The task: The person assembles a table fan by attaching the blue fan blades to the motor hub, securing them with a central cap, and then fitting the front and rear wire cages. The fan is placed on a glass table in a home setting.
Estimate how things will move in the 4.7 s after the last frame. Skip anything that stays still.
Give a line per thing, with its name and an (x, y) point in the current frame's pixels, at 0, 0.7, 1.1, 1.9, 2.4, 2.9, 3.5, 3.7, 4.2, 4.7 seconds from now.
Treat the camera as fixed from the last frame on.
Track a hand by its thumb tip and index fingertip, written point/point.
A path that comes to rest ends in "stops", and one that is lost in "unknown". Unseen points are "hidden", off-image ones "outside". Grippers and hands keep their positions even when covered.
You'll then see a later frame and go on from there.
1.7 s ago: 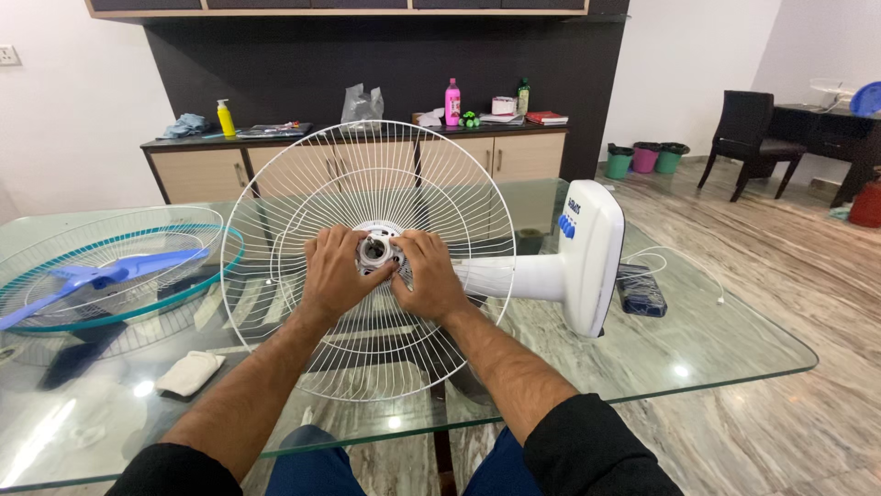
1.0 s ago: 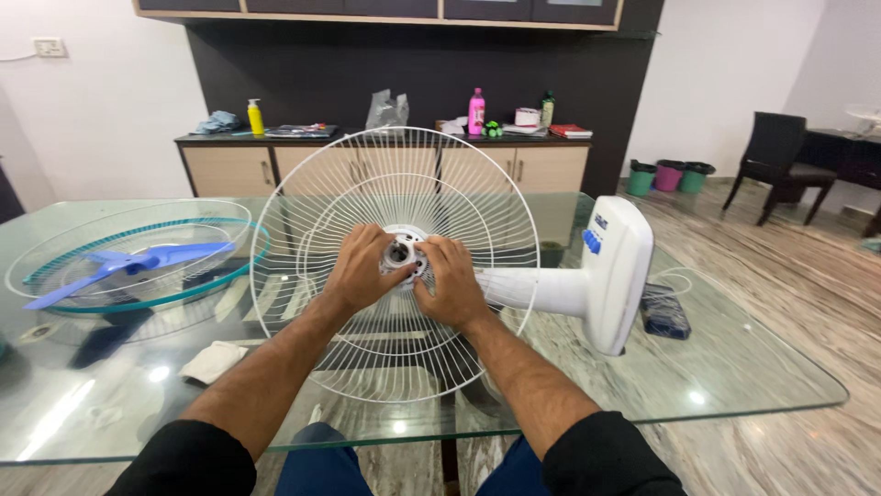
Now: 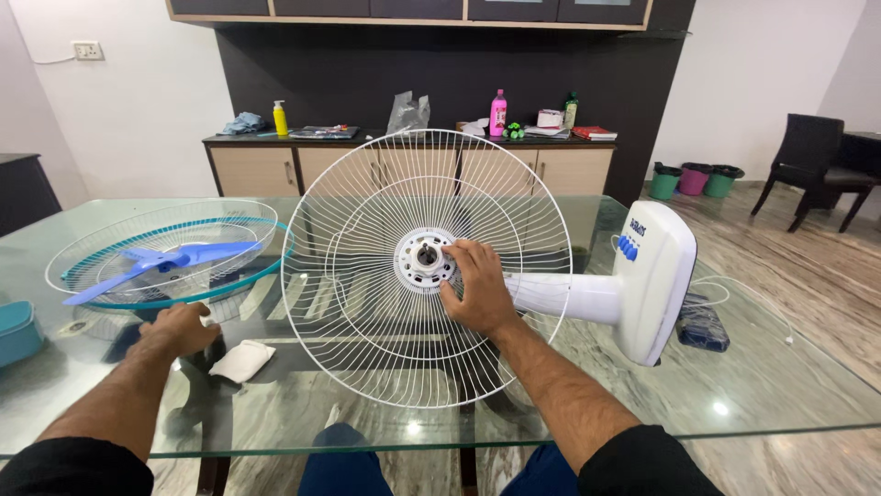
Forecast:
blue three-blade fan propeller: (165, 259) (165, 259) (165, 259) (178, 267) (208, 275) (208, 297) (181, 160) (280, 159) (424, 221) (439, 243)
white wire front fan cage: (162, 251) (162, 251) (186, 241) (185, 254) (223, 275) (235, 286) stops
white table fan with rear cage: (487, 281) (489, 272) (485, 258) (489, 273) (492, 274) (493, 272) stops
left hand: (221, 329)/(208, 309) (227, 314)/(210, 293) (217, 303)/(192, 267) (236, 267)/(223, 260) (257, 306)/(250, 296) (218, 323)/(206, 286) (172, 207)/(163, 164) (271, 191)/(290, 142) (416, 253)/(424, 197) (433, 270)/(430, 226)
right hand: (445, 286)/(447, 249) (447, 279)/(451, 245) (446, 277)/(451, 242) (445, 283)/(447, 248) (449, 282)/(450, 249) (451, 280)/(452, 245) (449, 282)/(452, 241) (450, 283)/(453, 241) (451, 284)/(446, 253) (520, 220)/(492, 230)

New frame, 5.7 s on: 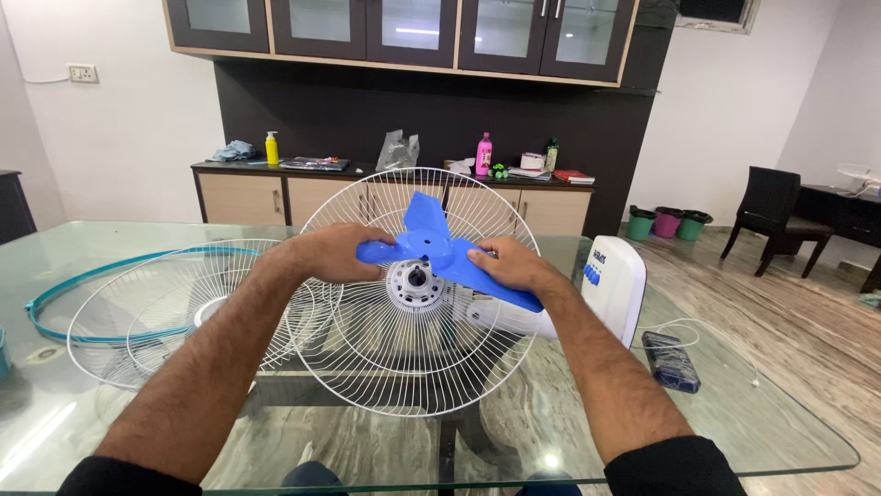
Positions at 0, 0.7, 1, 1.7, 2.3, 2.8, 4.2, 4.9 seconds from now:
blue three-blade fan propeller: (425, 247) (415, 272) (418, 277) (417, 276) (419, 274) (415, 267) (420, 256) (419, 257)
left hand: (379, 280)/(387, 245) (377, 330)/(380, 278) (407, 330)/(405, 276) (411, 313)/(411, 279) (413, 310)/(414, 278) (420, 329)/(415, 274) (411, 368)/(391, 300) (412, 372)/(393, 302)
right hand: (472, 255)/(474, 261) (455, 280)/(464, 282) (452, 287)/(465, 285) (439, 306)/(438, 277) (436, 326)/(426, 286) (444, 320)/(425, 280) (616, 357)/(609, 329) (617, 363)/(615, 349)

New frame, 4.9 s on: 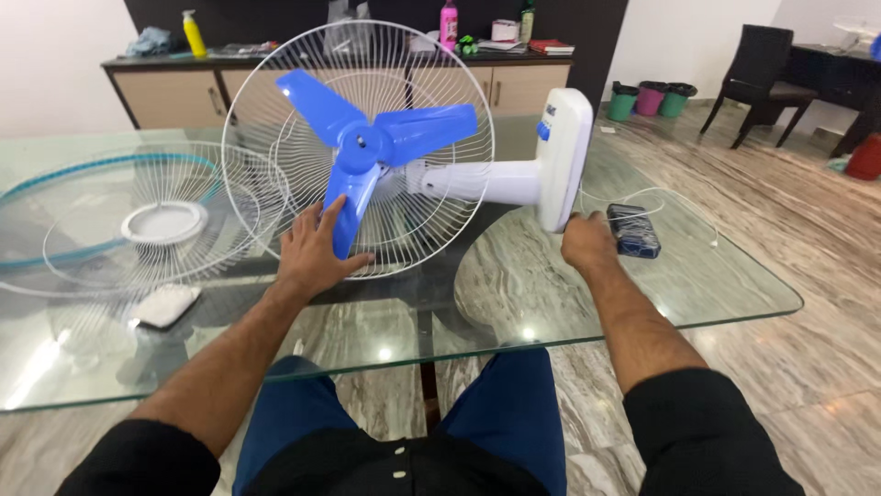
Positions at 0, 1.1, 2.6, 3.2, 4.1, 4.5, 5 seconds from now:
blue three-blade fan propeller: (362, 145) (356, 168) stops
blue blade locking cap: hidden (381, 164) (366, 151) (359, 159) stops
left hand: (371, 265)/(340, 196) (405, 291)/(353, 222) (372, 221)/(332, 183) stops
right hand: (575, 237)/(575, 224) (377, 174)/(370, 148) (374, 156)/(370, 140) (365, 168)/(355, 141) (361, 176)/(369, 146) (360, 173)/(379, 155) (360, 171)/(365, 140)

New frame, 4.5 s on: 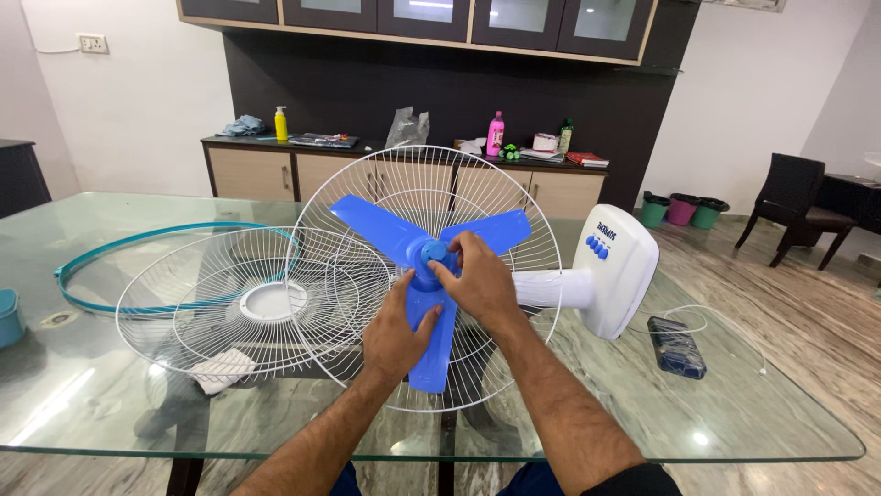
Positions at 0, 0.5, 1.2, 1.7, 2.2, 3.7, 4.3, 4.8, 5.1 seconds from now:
right hand: (434, 265)/(453, 250) (435, 263)/(443, 236) (434, 262)/(447, 240) (437, 263)/(449, 241) (438, 262)/(451, 238) (443, 241)/(447, 229) (432, 250)/(445, 232) (435, 251)/(453, 221) (435, 257)/(448, 232)

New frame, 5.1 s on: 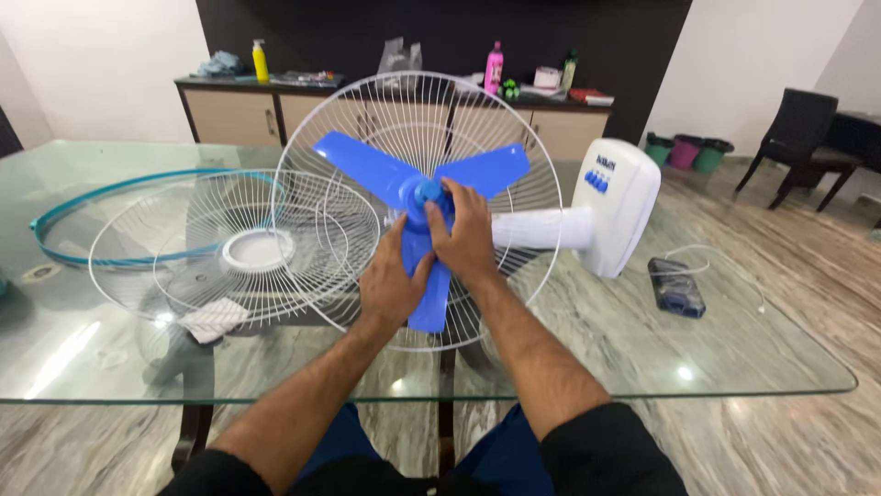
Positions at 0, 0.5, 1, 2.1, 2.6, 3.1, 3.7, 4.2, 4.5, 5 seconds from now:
left hand: (433, 254)/(400, 212) (432, 257)/(398, 214) (437, 226)/(418, 183) (437, 238)/(416, 191) (441, 235)/(415, 198) (442, 237)/(416, 194) (440, 237)/(418, 191) (439, 233)/(417, 184) (441, 236)/(414, 192) (439, 234)/(417, 193)
right hand: (430, 205)/(444, 178) (455, 211)/(461, 186) (442, 239)/(458, 238) (446, 242)/(447, 255) stops

